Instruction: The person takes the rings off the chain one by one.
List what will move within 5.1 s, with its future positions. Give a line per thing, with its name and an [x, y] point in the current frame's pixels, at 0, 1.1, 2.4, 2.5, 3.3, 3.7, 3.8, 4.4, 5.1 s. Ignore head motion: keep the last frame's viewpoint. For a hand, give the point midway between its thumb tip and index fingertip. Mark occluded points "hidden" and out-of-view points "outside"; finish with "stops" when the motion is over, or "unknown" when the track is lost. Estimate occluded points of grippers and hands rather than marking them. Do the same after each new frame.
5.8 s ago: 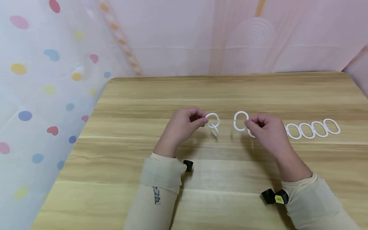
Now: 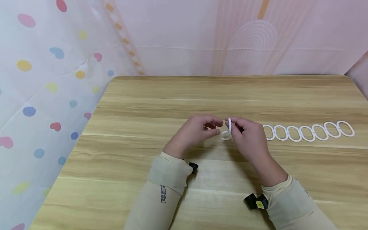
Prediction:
white plastic C-ring: [225, 135] [222, 131] [218, 128] [218, 128] [220, 124] [221, 125] [221, 125] [224, 127] [223, 128]
left hand: [213, 128] [208, 130] [203, 129] [203, 129] [205, 126] [207, 127] stops

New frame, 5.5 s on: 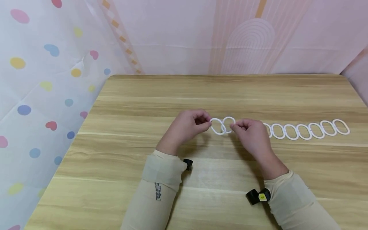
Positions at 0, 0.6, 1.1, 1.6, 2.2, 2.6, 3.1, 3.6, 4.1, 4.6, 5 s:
white plastic C-ring: [228, 125] [234, 128] [236, 130] [239, 129] stops
right hand: [223, 127] [229, 130] [232, 132] [235, 133] [235, 132] [236, 132] [235, 127] [225, 129] [213, 132] stops

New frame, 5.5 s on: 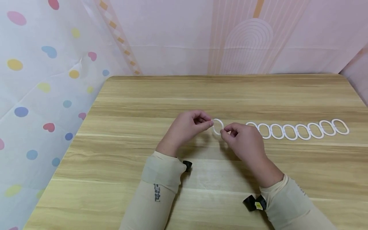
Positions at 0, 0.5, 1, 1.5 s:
white plastic C-ring: [217, 127] [223, 130] stops
right hand: [215, 132] [219, 132] [224, 134] [217, 136]

